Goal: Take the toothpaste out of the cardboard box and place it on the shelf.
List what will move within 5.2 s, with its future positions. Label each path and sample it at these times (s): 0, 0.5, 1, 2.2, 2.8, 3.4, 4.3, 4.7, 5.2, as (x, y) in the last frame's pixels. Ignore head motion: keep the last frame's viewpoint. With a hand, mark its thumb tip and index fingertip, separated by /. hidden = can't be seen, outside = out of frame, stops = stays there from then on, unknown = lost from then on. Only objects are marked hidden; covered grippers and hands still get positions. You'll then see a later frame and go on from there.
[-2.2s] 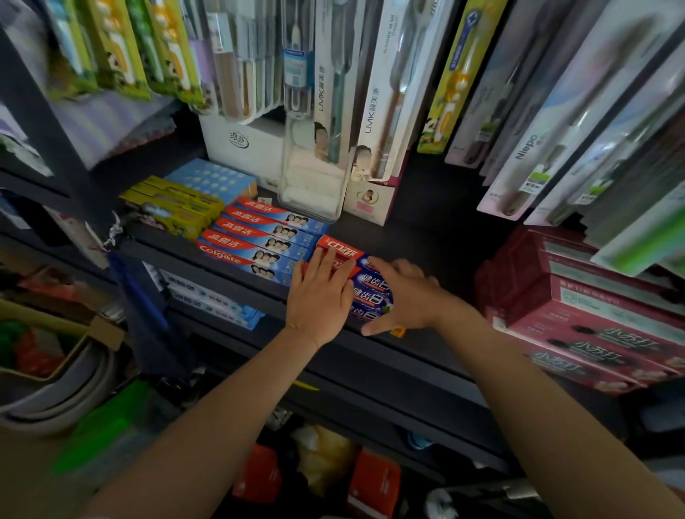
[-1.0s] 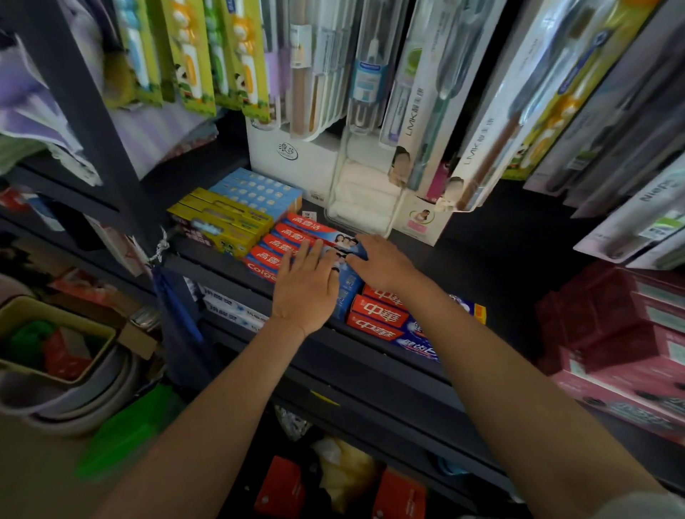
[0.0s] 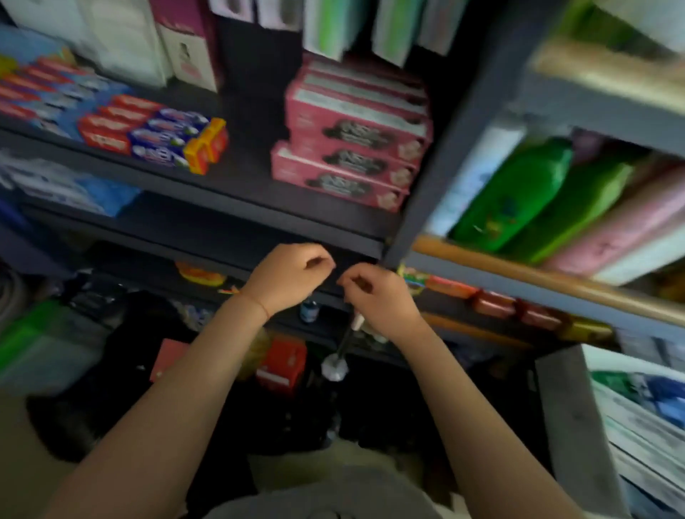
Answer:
white and green Doctor toothpaste box: (642, 419) (642, 419) (642, 419) outside (680, 415) (684, 431) (305, 409) (171, 305) (133, 240)
white and green Doctor toothpaste box: (645, 452) (645, 452) (645, 452) outside (663, 448) (677, 476) (175, 493) (26, 364) (45, 254)
left hand: (331, 259)/(336, 267) (464, 386)/(470, 385) (634, 471)/(637, 462) outside outside/(677, 398) outside (161, 470)/(194, 453) outside/(53, 310) (2, 221)/(62, 214)
right hand: (347, 284)/(339, 285) (504, 405)/(498, 393) (678, 481)/(678, 454) outside outside outside (306, 421)/(292, 415) (153, 320)/(159, 299) (127, 241)/(137, 232)

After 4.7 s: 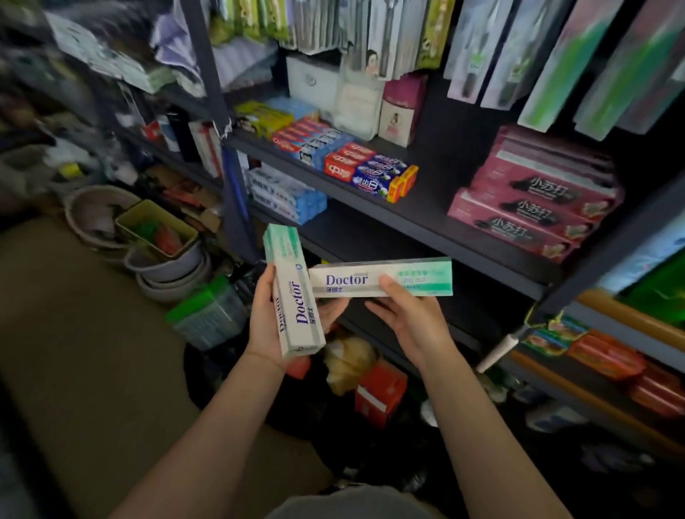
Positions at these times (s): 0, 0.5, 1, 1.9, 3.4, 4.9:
white and green Doctor toothpaste box: (380, 279) (352, 230) (300, 197) (332, 239) (335, 228) (335, 228)
white and green Doctor toothpaste box: (293, 290) (294, 223) (247, 183) (285, 231) (315, 224) (321, 226)
left hand: (283, 264)/(319, 261) (292, 206)/(313, 210) (253, 173)/(285, 188) (286, 225)/(301, 237) (320, 243)/(331, 232) (393, 290)/(396, 297)
right hand: (382, 281)/(382, 271) (360, 231)/(361, 228) (325, 197)/(335, 199) (343, 253)/(359, 248) (340, 255)/(353, 247) (403, 306)/(403, 304)

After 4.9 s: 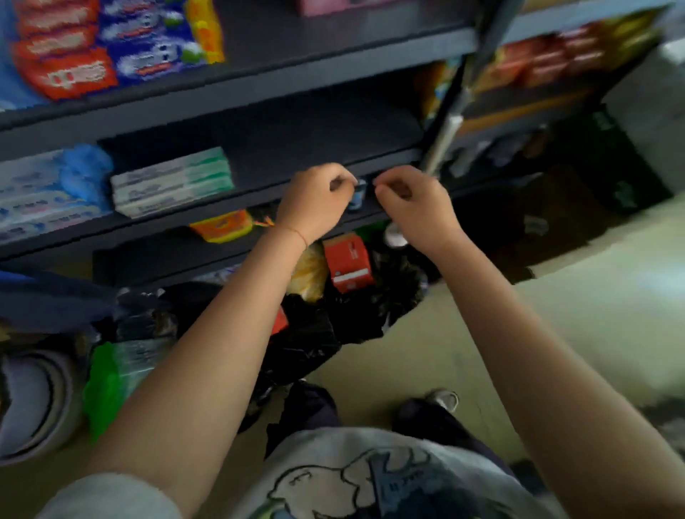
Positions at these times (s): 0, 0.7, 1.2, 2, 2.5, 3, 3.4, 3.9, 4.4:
left hand: (347, 180)/(358, 185) outside outside outside/(682, 50) outside outside outside outside outside
right hand: (381, 187)/(376, 185) outside outside outside outside outside outside outside outside

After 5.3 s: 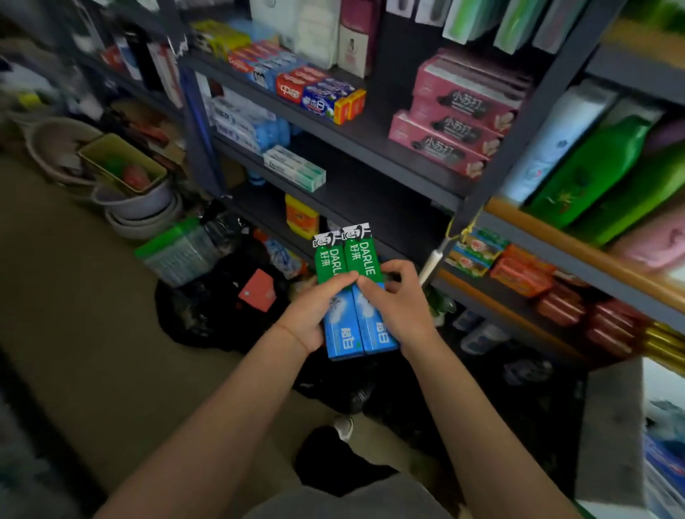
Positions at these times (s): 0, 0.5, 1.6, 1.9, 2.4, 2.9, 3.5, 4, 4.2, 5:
green and blue Darlie toothpaste box: (337, 294) (326, 208) (334, 199) stops
green and blue Darlie toothpaste box: (369, 289) (353, 205) (343, 189) (340, 188) (354, 184) (345, 186) (339, 185) (346, 189) stops
left hand: (358, 280)/(363, 277) (348, 190)/(348, 190) (304, 194)/(304, 170) (307, 200)/(313, 170) (307, 200)/(315, 171) (309, 204)/(318, 172) (304, 203)/(314, 172) (348, 214)/(349, 219) (398, 266)/(398, 272) (637, 430)/(641, 402)
right hand: (357, 277)/(377, 270) (333, 213)/(338, 205) (351, 201)/(356, 187) (346, 201)/(352, 190) (362, 194)/(369, 184) (346, 188)/(355, 180) (334, 203)/(349, 179) (371, 215)/(369, 219) (419, 269)/(418, 274) (677, 478)/(678, 470)

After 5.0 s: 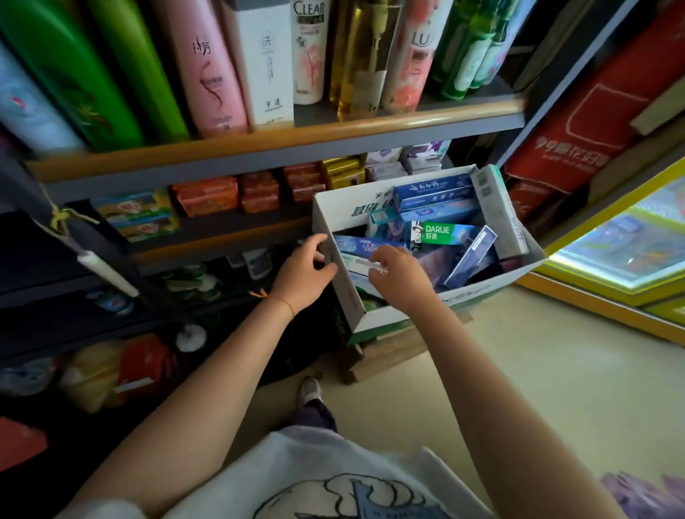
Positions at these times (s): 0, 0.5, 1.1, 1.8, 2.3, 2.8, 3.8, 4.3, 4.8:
white and green Doctor toothpaste box: (364, 269) (372, 275) (424, 208) (288, 295) outside outside outside outside outside
left hand: (335, 263)/(328, 236) (335, 236)/(327, 213) (429, 220)/(409, 201) (302, 291)/(338, 267) outside outside outside outside outside
right hand: (373, 270)/(373, 261) (384, 283)/(402, 247) (433, 160)/(458, 170) (299, 196)/(306, 226) outside outside outside outside outside

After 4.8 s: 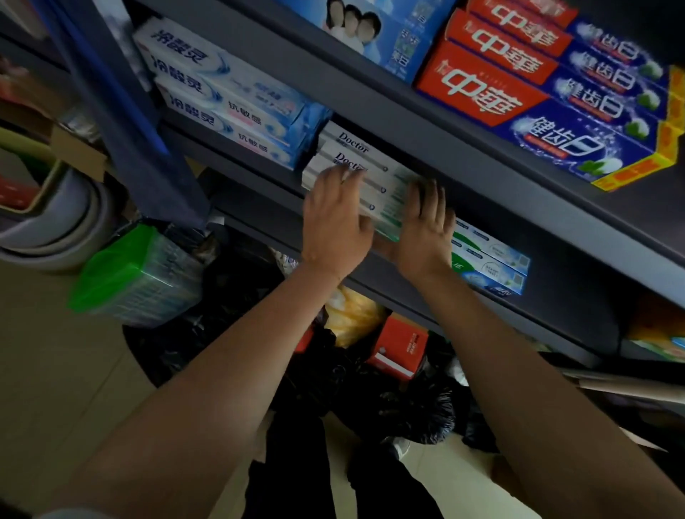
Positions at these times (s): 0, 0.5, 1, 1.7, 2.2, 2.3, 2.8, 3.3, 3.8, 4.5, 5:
left hand: (362, 214)/(360, 173) (385, 202)/(387, 172) (374, 192)/(379, 162) (395, 206)/(392, 173) (425, 226)/(420, 213) (461, 259)/(449, 258) outside outside outside outside outside
right hand: (367, 237)/(421, 183) (383, 223)/(421, 184) (378, 210)/(421, 175) (400, 246)/(465, 215) (451, 264)/(455, 252) (496, 295)/(491, 300) outside outside outside outside outside

